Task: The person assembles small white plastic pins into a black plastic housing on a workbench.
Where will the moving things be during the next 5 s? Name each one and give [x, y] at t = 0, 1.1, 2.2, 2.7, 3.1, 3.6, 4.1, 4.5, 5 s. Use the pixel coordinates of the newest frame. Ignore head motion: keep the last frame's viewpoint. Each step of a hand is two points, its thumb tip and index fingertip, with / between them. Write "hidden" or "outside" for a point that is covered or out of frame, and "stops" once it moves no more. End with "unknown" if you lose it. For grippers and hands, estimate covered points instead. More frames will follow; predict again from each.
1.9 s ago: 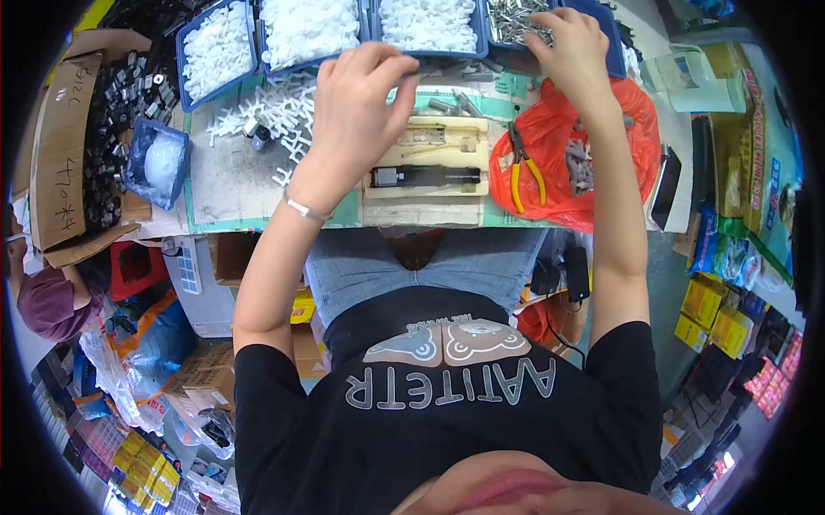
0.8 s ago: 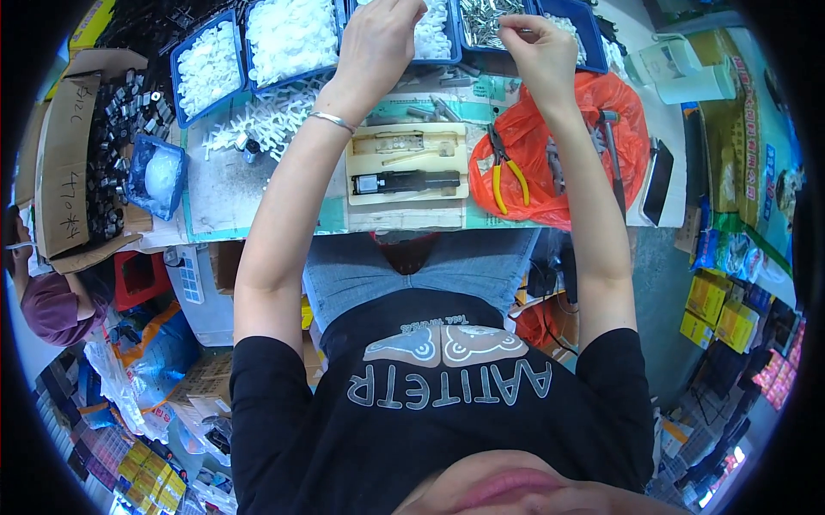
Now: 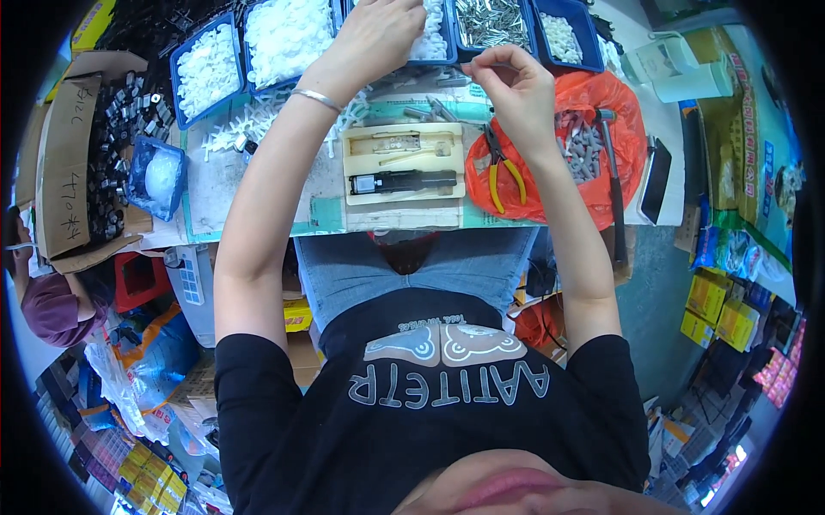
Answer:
small metal pin: [462, 66] [414, 197] [386, 181] [386, 181] [386, 181] [386, 181] hidden hidden hidden
small white plastic piece: hidden [410, 199] [385, 181] stops
left hand: [412, 29]/[413, 22] [410, 229]/[406, 224] [398, 200]/[391, 185] [406, 110]/[396, 90] [404, 94]/[400, 74] [431, 101]/[429, 81] [464, 89]/[431, 95] [480, 89]/[444, 84] [513, 115]/[493, 108]
right hand: [476, 66]/[473, 63] [427, 202]/[431, 197] [442, 132]/[451, 108] [430, 119]/[439, 83] [415, 97]/[431, 78] [459, 86]/[466, 82] [502, 27]/[505, 25] [487, 20]/[493, 23] [493, 17]/[492, 18]

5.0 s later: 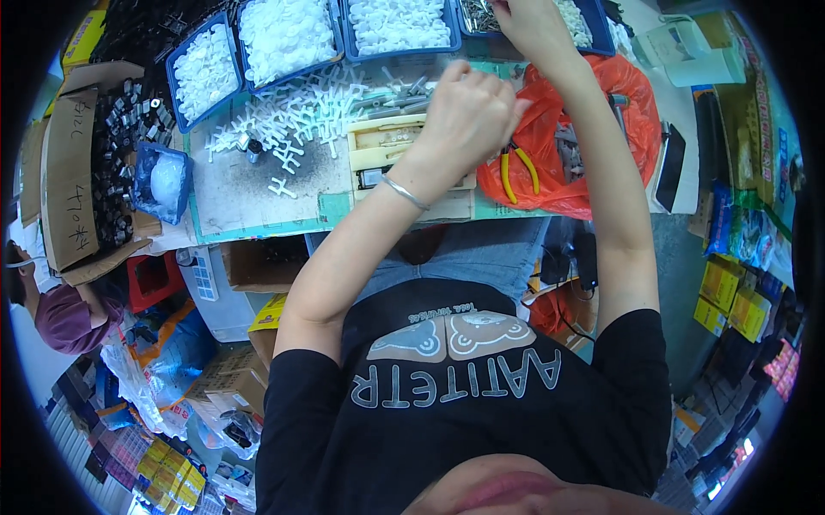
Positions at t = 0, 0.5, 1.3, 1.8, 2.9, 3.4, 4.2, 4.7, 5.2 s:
small metal pin: hidden [510, 19] [433, 63] [422, 128] [406, 179] [404, 177] [404, 177] [404, 177] hidden
small white plastic piece: hidden hidden [368, 61] [419, 123] [402, 177] stops
small metal pin: hidden hidden hidden hidden hidden hidden hidden [516, 15] [380, 154]
small white plastic piece: hidden hidden hidden hidden hidden hidden hidden [214, 80] [378, 151]
left hand: [522, 103]/[500, 96] [320, 57]/[317, 39] [362, 47]/[366, 37] [403, 120]/[414, 111] [412, 221]/[408, 189] [419, 219]/[406, 181] [219, 108]/[208, 98] [222, 70]/[219, 66] [364, 147]/[369, 147]
right hand: [496, 0]/[495, 2] [522, 12]/[517, 6] [448, 77]/[459, 72] [435, 148]/[453, 158] [422, 179]/[423, 173] [432, 178]/[426, 164] [504, 6]/[504, 4] [510, 13]/[511, 7] [401, 149]/[430, 144]

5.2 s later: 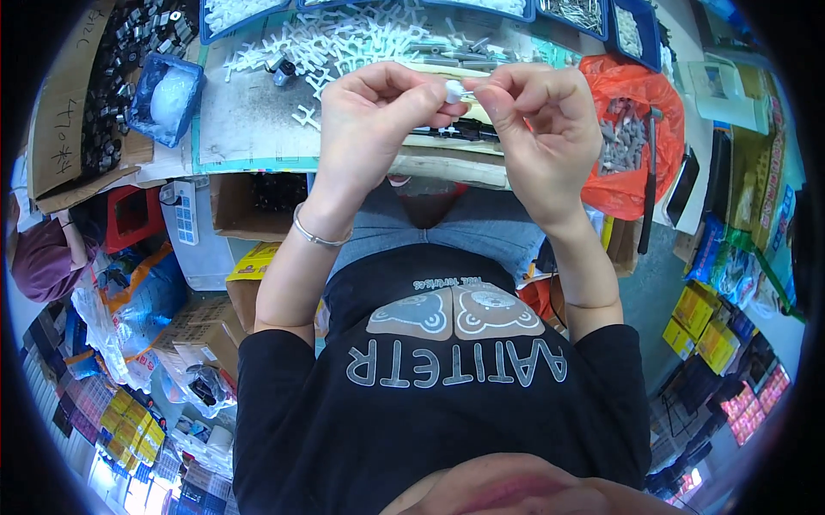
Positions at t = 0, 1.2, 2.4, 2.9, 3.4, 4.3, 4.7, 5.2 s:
small metal pin: [469, 93] [495, 156] [461, 130] [462, 129] [462, 129] hidden hidden hidden
small white plastic piece: [454, 91] [489, 150] [460, 128] [462, 128] [462, 128] hidden hidden hidden
gray plastic tube: hidden hidden hidden [548, 74] [538, 88] [448, 95] [446, 99] [447, 91]
white cross-shaped plastic pin: [307, 118] [307, 118] [307, 118] [307, 118] [308, 107] [292, 102] [284, 100] [152, 110]
left hand: [437, 85]/[438, 87] [490, 171]/[477, 116] [454, 171]/[466, 144] [352, 132]/[341, 110] [337, 121]/[336, 109] [298, 116]/[297, 94] [287, 107]/[278, 96] [155, 117]/[148, 108]
right hand: [484, 95]/[518, 99] [498, 158]/[507, 152] [480, 138]/[475, 127] [548, 77]/[549, 61] [526, 95]/[525, 77] [441, 116]/[440, 83] [444, 122]/[440, 91] [449, 113]/[446, 81]

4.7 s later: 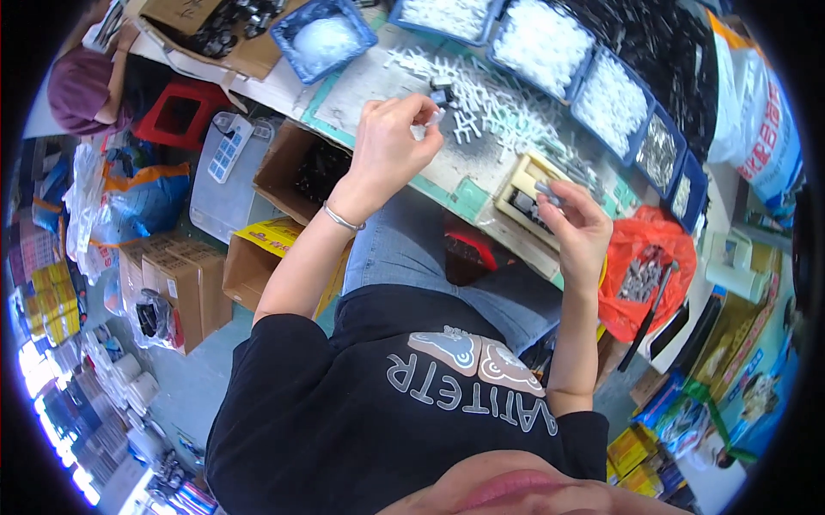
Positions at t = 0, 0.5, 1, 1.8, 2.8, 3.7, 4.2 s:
gray plastic tube: [548, 193] [549, 186] [551, 189] [569, 195] [568, 243] [560, 231] [566, 233]
white cross-shaped plastic pin: [434, 118] [310, 36] [326, 35] [541, 177] [551, 222] stops
left hand: [430, 125]/[429, 111] [310, 45]/[308, 32] [323, 33]/[322, 26] [526, 165]/[532, 156] [528, 239]/[532, 223] [525, 233]/[539, 218] [550, 27]/[551, 9]
right hand: [539, 209]/[548, 185] [544, 204]/[553, 179] [548, 207]/[558, 182] [558, 221]/[571, 190] [552, 269]/[568, 251] [558, 248]/[568, 237] [605, 259]/[613, 248]

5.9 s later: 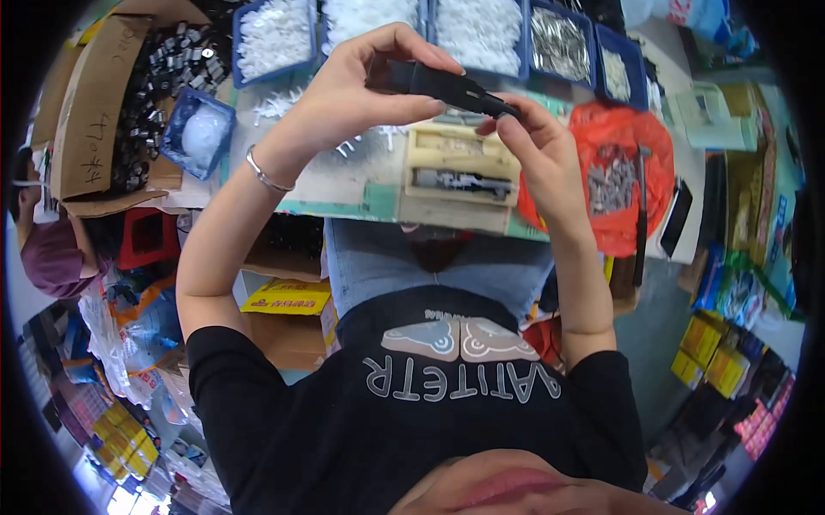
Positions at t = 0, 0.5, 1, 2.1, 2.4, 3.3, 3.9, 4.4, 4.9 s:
black plastic housing base: [462, 183] [462, 183] [462, 183] [462, 183] [462, 183] [462, 183] [462, 183] [462, 183] [482, 186]
black plastic housing cover: [441, 86] [474, 222] [472, 182] [482, 182] [479, 182] [464, 179] [431, 168] [464, 177] [481, 183]
small black-handled mallet: [642, 209] [642, 209] [650, 178] [568, 202] [555, 205] [521, 168] [449, 188] [572, 122] [641, 212]
left hand: [433, 109]/[443, 70] [443, 233]/[461, 216] [450, 191]/[464, 175] [456, 190]/[458, 182] [451, 194]/[463, 174] [466, 240]/[464, 236] [466, 243]/[464, 235] [457, 235]/[457, 235] [469, 194]/[471, 168]
right hand: [495, 126]/[486, 101] [513, 234]/[505, 236] [641, 166]/[649, 158] [543, 202]/[545, 190] [532, 204]/[531, 183] [506, 171]/[504, 167] [446, 199]/[446, 176] [560, 135]/[562, 117] [613, 178]/[622, 171]

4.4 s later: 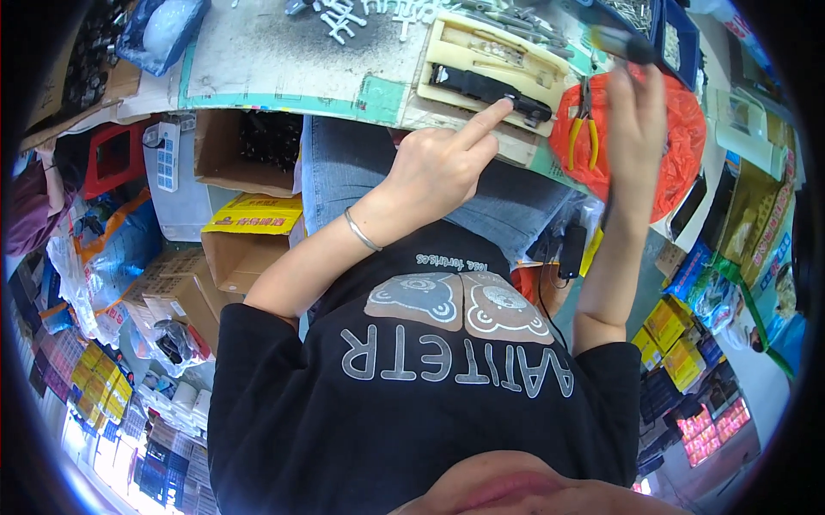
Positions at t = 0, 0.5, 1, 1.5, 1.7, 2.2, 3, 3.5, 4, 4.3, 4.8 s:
black plastic housing base: [489, 94] [507, 101] [507, 71] [506, 63] [490, 65] [467, 60] [494, 45] [482, 59] [439, 69] [412, 74] hidden
black plastic housing cover: [489, 89] [511, 99] [512, 71] [512, 63] [496, 66] [474, 59] [501, 43] [485, 59] [439, 72] [410, 77] hidden
small black-handled mallet: [632, 64] [668, 184] stops
yellow-handled pliers: [584, 125] [584, 125] [584, 125] [584, 125] [584, 125] [584, 125] [590, 115] [585, 137] [605, 145] [597, 141] [608, 151]
small gray plastic piece: hidden [647, 136] [573, 115] [537, 128] [519, 139] hidden hidden hidden hidden hidden hidden
left hand: [469, 155]/[470, 156] [494, 109]/[502, 78] [533, 52]/[526, 44] [518, 21]/[520, 44] [509, 30]/[506, 38] [499, 44]/[503, 45] [508, 49]/[519, 27] [510, 69]/[514, 45] [576, 90]/[570, 65] [569, 96]/[575, 69] [385, 205]/[400, 190]
right hand: [616, 73]/[617, 57] [647, 139]/[657, 135] [573, 123]/[597, 113] [518, 145]/[543, 105] [503, 155]/[525, 116] [597, 70]/[606, 65] [568, 139]/[589, 144] [565, 147]/[577, 148] [572, 148]/[576, 149] [561, 137]/[558, 128] [580, 158]/[587, 163]

